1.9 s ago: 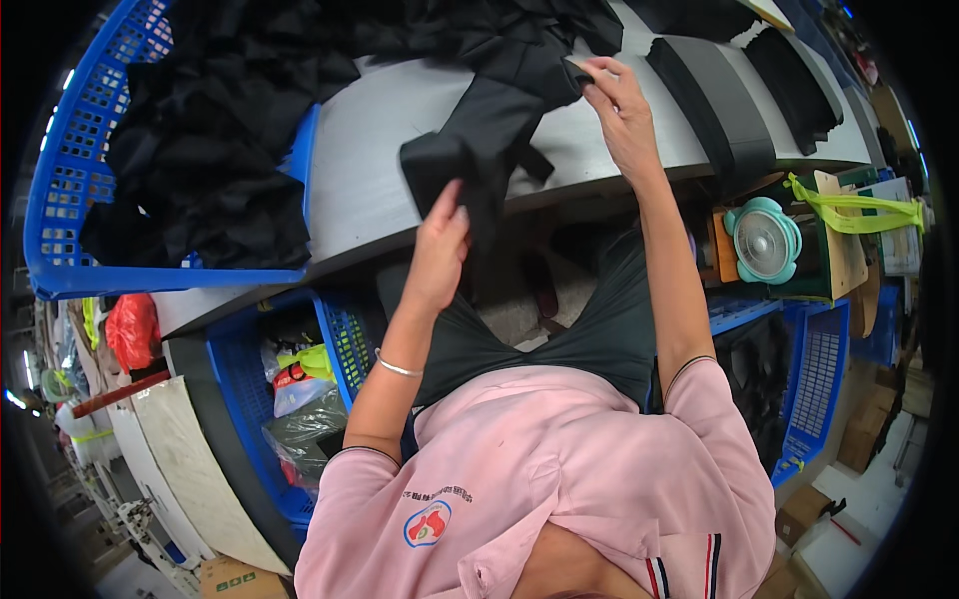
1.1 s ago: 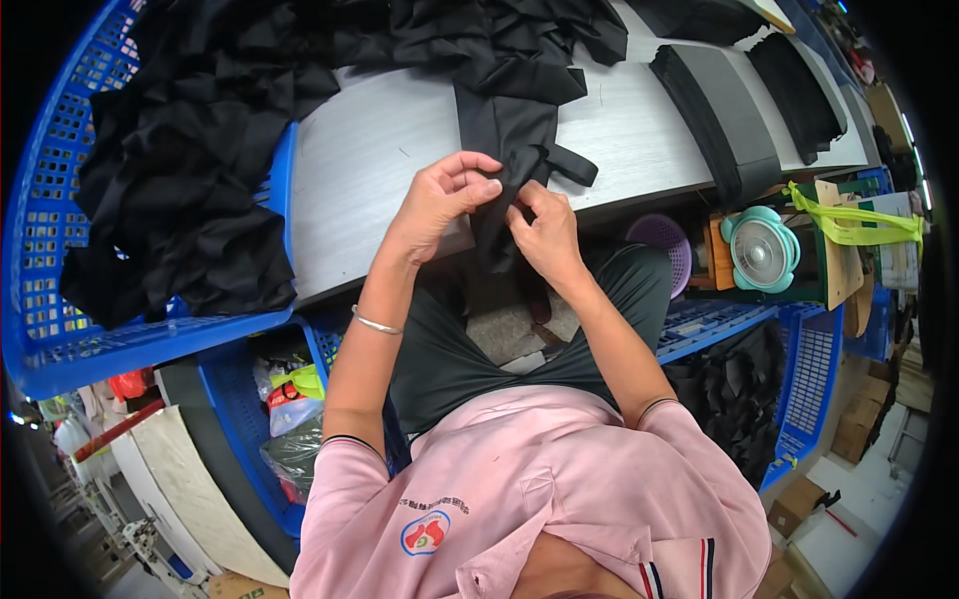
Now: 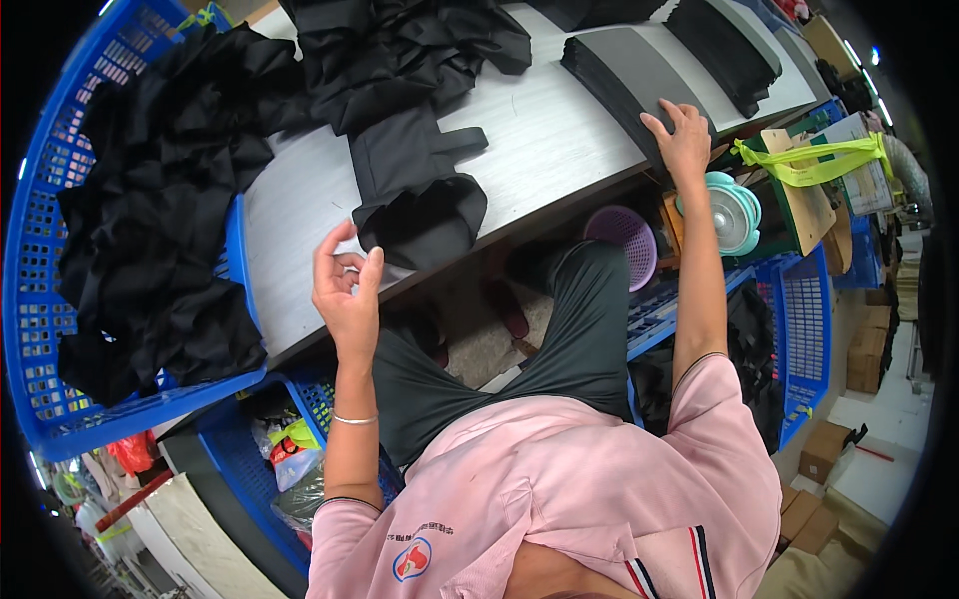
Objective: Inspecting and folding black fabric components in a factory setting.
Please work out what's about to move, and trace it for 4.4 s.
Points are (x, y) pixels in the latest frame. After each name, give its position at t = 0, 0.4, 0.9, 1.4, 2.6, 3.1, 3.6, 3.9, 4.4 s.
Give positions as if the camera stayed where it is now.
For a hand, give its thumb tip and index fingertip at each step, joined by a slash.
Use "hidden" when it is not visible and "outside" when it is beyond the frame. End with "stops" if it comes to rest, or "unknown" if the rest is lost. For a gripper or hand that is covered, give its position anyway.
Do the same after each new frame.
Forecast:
black fabric pouch with strap: (411, 177) (411, 177) (411, 177) (411, 177) (474, 208) (513, 241) (507, 268) (484, 272) (457, 196)
dark gray rectangular insert sheet: (647, 78) (621, 119) (532, 326) (514, 308) (500, 327) (528, 345) (537, 361) hidden hidden
left hand: (378, 253)/(350, 223) (498, 277)/(510, 248) (504, 305)/(559, 275) (487, 302)/(467, 270) (462, 356)/(456, 296) (487, 337)/(488, 296) (512, 354)/(516, 326) (500, 352)/(502, 321) (414, 326)/(403, 286)
right hand: (645, 116)/(663, 104) (613, 167)/(624, 175) (562, 366)/(560, 368) (549, 352)/(541, 306) (497, 250)/(488, 225) (542, 261)/(518, 239) (538, 282)/(512, 273) (527, 282)/(495, 279) (469, 244)/(461, 220)

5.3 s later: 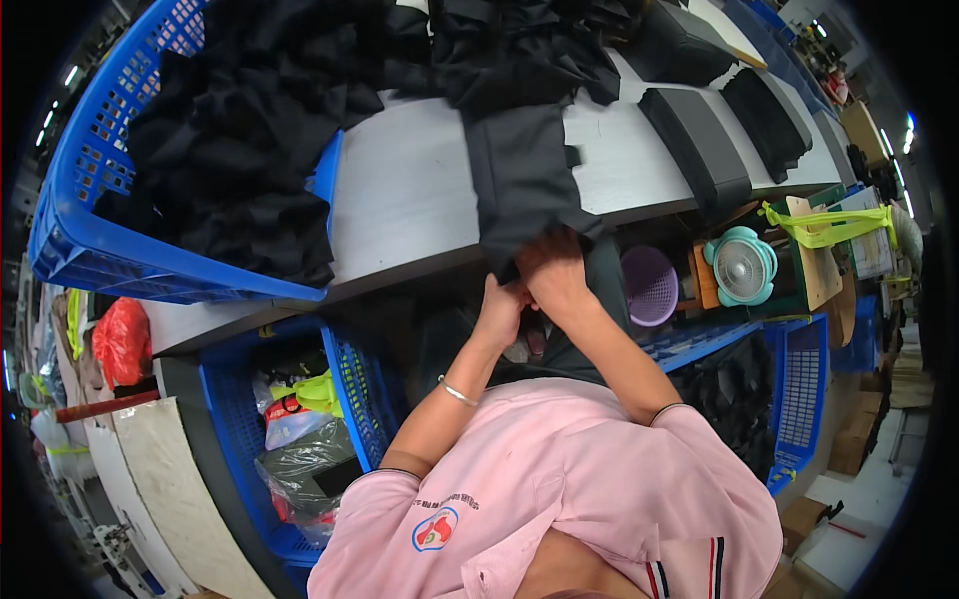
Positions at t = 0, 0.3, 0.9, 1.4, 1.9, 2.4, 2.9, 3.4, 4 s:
black fabric pouch with strap: (527, 177) (547, 198) (526, 257) (532, 259) (556, 253) (549, 226) (539, 229) (541, 219) (546, 217)
left hand: (528, 272)/(535, 282) (492, 276)/(479, 245) (483, 268)/(501, 265) (522, 270)/(511, 252) (528, 255)/(529, 245) (543, 231)/(541, 196) (545, 258)/(550, 195) (535, 244)/(558, 197) (551, 245)/(561, 197)
right hand: (520, 252)/(519, 234) (526, 277)/(528, 265) (568, 260)/(574, 258) (556, 265)/(563, 252) (571, 253)/(563, 239) (562, 213)/(587, 215) (566, 247)/(558, 250) (578, 264)/(581, 236) (647, 289)/(655, 275)

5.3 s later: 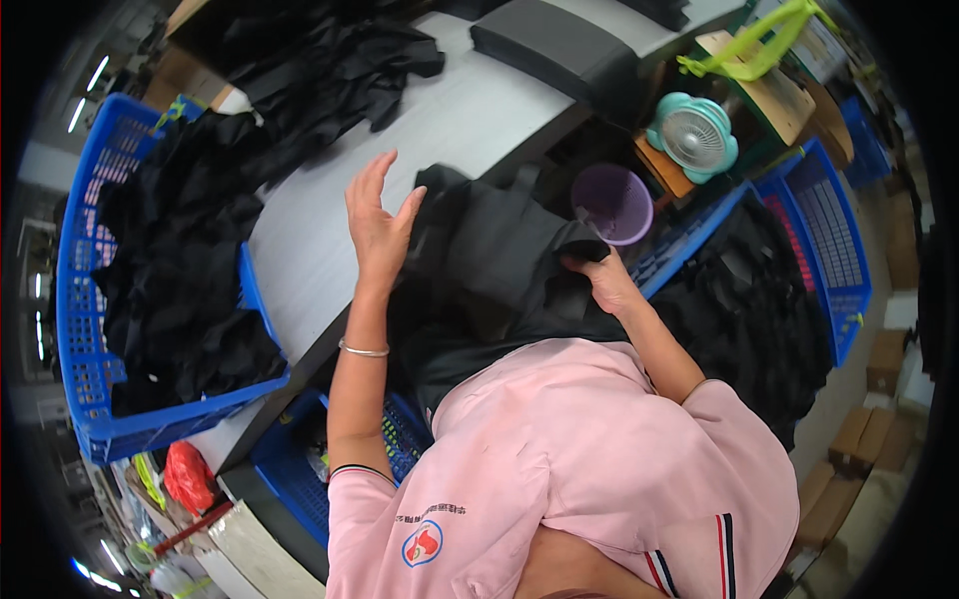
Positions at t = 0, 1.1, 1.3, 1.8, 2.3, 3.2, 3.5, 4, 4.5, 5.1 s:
black fabric pouch with strap: (506, 247) (730, 279) hidden hidden hidden hidden hidden hidden hidden hidden
black fabric pouch with strap: hidden hidden hidden (397, 75) (430, 101) (475, 209) (494, 203) (435, 202) (406, 245) (494, 274)
left hand: (410, 194)/(395, 167) outside outside (146, 491)/(202, 522) (268, 292)/(322, 307) (521, 304)/(528, 280) (530, 308)/(538, 295) (372, 188)/(373, 188) (377, 187)/(372, 186) (454, 255)/(474, 242)
right hand: (563, 262)/(558, 243) (731, 280)/(745, 276) (621, 200)/(619, 184) (441, 83)/(427, 73) (483, 91)/(486, 76) (473, 219)/(465, 196) (486, 154)/(466, 135) (418, 240)/(411, 220) (451, 234)/(465, 182) (412, 208)/(419, 222)

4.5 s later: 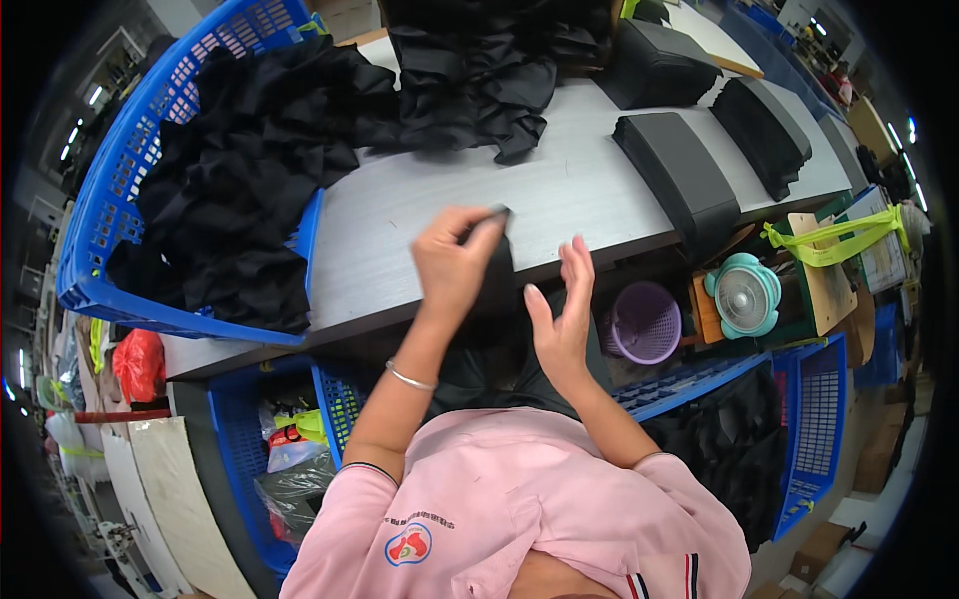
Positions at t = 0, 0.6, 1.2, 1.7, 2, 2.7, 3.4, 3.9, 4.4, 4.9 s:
black fabric pouch with strap: (491, 285) (547, 346) (474, 306) (443, 322) (476, 325) (491, 333) (443, 239) (459, 229) (482, 205) (491, 197)
left hand: (496, 220)/(490, 217) (526, 315)/(547, 311) (510, 288)/(509, 251) (477, 307)/(487, 289) (484, 335)/(490, 309) (529, 324)/(521, 273) (458, 283)/(465, 269) (423, 249)/(421, 233) (505, 264)/(503, 260) (429, 241)/(431, 226)
right hand: (532, 294)/(566, 256) (508, 253)/(506, 268) (505, 347)/(487, 348) (533, 281)/(534, 291) (532, 217)/(520, 220) (543, 274)/(543, 257) (532, 161)/(529, 163) (505, 265)/(505, 257) (491, 261)/(502, 251) (556, 226)/(565, 210)

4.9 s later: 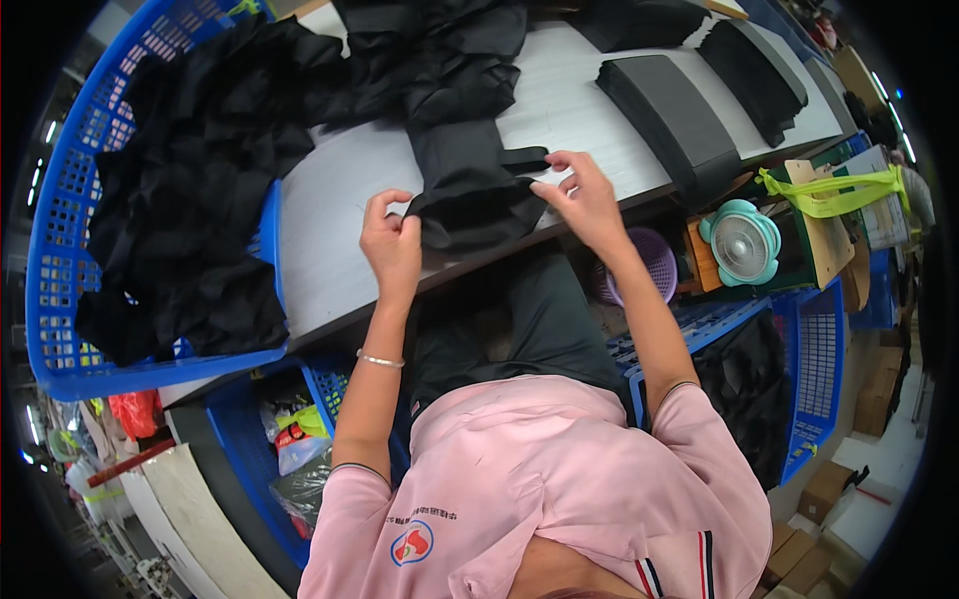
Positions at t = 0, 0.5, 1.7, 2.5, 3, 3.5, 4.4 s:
black fabric pouch with strap: (468, 172) (471, 190) (471, 190) (470, 181) (502, 199) (554, 186) (558, 213)
dark gray rectangular insert sheet: (680, 114) (675, 104) (492, 275) (553, 288) (552, 298) (551, 309) hidden
left hand: (402, 220)/(402, 204) (448, 248)/(407, 217) (528, 288)/(534, 262) (449, 257)/(450, 228) (528, 311)/(563, 282) (519, 295)/(488, 241) (530, 304)/(542, 263)
right hand: (544, 188)/(552, 169) (670, 127)/(681, 120) (564, 323)/(588, 288) (573, 317)/(576, 286) (524, 278)/(527, 273) (569, 236)/(567, 214) (584, 232)/(566, 212)

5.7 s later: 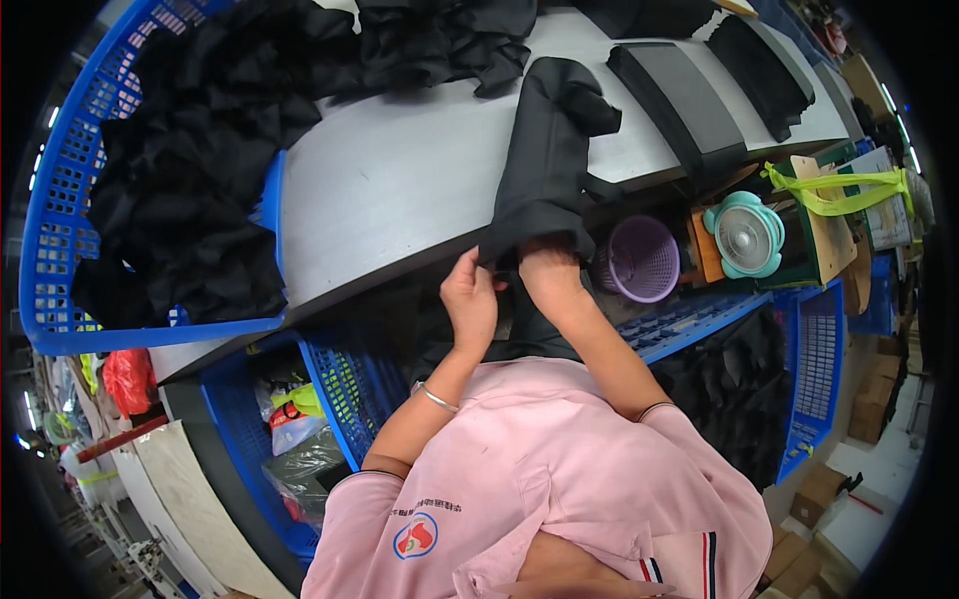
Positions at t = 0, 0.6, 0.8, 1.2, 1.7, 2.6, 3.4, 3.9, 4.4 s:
black fabric pouch with strap: (547, 162) (519, 167) (520, 175) (513, 202) (591, 222) (701, 373) (698, 382) hidden hidden
black fabric piece: hidden hidden hidden hidden hidden hidden (497, 62) (502, 151) (477, 169)
left hand: (481, 264)/(490, 243) (524, 276)/(524, 261) (482, 259)/(447, 227) (455, 239)/(454, 222) (532, 218)/(543, 214) (591, 333)/(591, 301) (503, 144)/(498, 121) (471, 188)/(464, 174) (470, 223)/(464, 209)
right hand: (516, 243)/(518, 229) (498, 251)/(495, 226) (490, 269)/(496, 250) (506, 296)/(511, 278) (639, 233)/(644, 223) (713, 369)/(708, 379) (668, 387)/(681, 382) (570, 253)/(584, 221) (535, 213)/(551, 190)

